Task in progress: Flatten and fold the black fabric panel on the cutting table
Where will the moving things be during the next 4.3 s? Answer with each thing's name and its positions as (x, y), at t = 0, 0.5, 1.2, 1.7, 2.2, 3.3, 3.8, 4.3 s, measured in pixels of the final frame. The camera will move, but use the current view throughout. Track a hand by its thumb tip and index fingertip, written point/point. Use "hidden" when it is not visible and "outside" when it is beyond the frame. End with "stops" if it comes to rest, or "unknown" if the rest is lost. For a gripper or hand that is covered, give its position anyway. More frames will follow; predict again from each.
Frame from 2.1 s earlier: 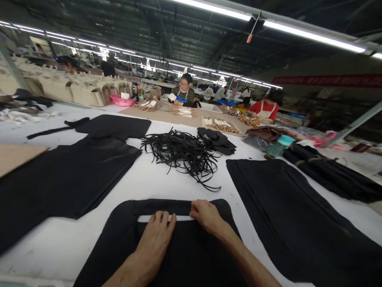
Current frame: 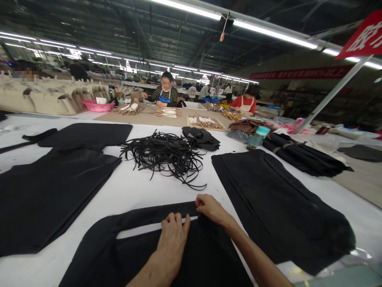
black fabric panel with slit: (164, 251) (166, 250) (150, 264) (126, 283) (146, 275) (278, 199) (263, 201) (213, 210)
left hand: (180, 228)/(188, 216) (183, 227)/(192, 215) (139, 246)/(156, 226) (174, 277)/(170, 231) (153, 253)/(150, 224) unknown
right hand: (200, 211)/(198, 209) (198, 214)/(198, 214) (198, 203)/(193, 202) (188, 237)/(181, 221) (200, 209)/(201, 203) (325, 189)/(318, 193) unknown

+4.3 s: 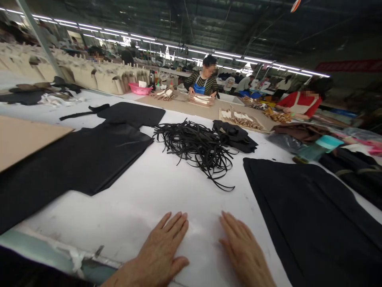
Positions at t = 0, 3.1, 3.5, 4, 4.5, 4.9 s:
black fabric panel with slit: hidden (188, 214) (186, 219) (188, 227) (192, 233) (195, 228)
left hand: (181, 264)/(192, 225) (76, 158)/(75, 144) (154, 208)/(159, 204) (157, 222)/(167, 199) (163, 206)/(172, 203) (164, 216)/(172, 194)
right hand: (224, 238)/(220, 220) (208, 221)/(202, 214) (212, 221)/(203, 205) (216, 219)/(218, 209) (161, 247)/(170, 206) (182, 234)/(173, 226)

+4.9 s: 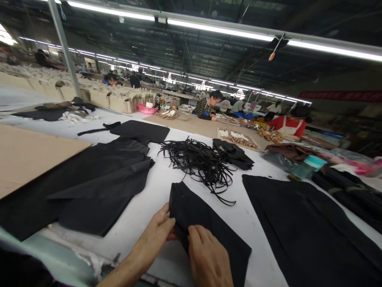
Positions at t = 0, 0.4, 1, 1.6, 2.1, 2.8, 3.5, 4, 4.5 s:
black fabric panel with slit: (206, 231) (195, 244) (189, 234) (196, 228) (190, 233) (197, 254) (190, 262) (190, 263) (188, 267)
left hand: (182, 218)/(184, 202) (167, 234)/(173, 213) (176, 206)/(179, 214) (168, 194)/(170, 200) unknown
right hand: (195, 238)/(186, 231) (214, 211)/(218, 227) (204, 218)/(212, 226) (225, 199)/(228, 216) (268, 215)/(272, 230) (240, 213)/(244, 223) unknown

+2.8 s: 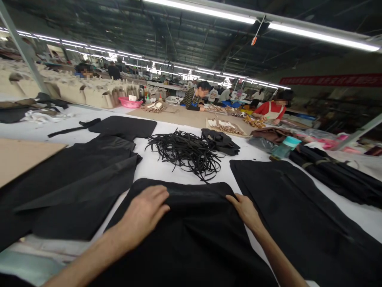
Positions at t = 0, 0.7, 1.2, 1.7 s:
black fabric panel with slit: (188, 239) (182, 247) (182, 249) (181, 253)
left hand: (165, 210)/(169, 197) outside outside/(188, 252) outside/(185, 273)

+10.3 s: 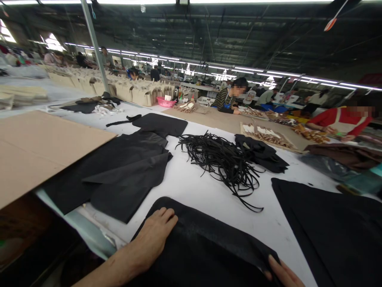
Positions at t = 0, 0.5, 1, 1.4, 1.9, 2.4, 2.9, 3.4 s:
left hand: (163, 229)/(179, 221) (164, 225)/(179, 213) (175, 225)/(181, 214) (174, 225)/(181, 213) (174, 225)/(181, 211) (175, 224)/(179, 208) (178, 225)/(175, 202) (176, 224)/(170, 199)

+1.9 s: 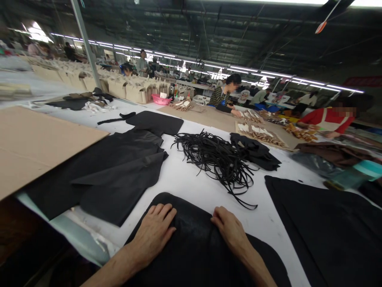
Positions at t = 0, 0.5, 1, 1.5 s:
left hand: (169, 226)/(177, 212) (171, 225)/(175, 208) (173, 226)/(171, 202) (172, 225)/(166, 199)
right hand: (215, 217)/(216, 223) (218, 210)/(219, 216) (223, 210)/(222, 217) (230, 222)/(222, 216)

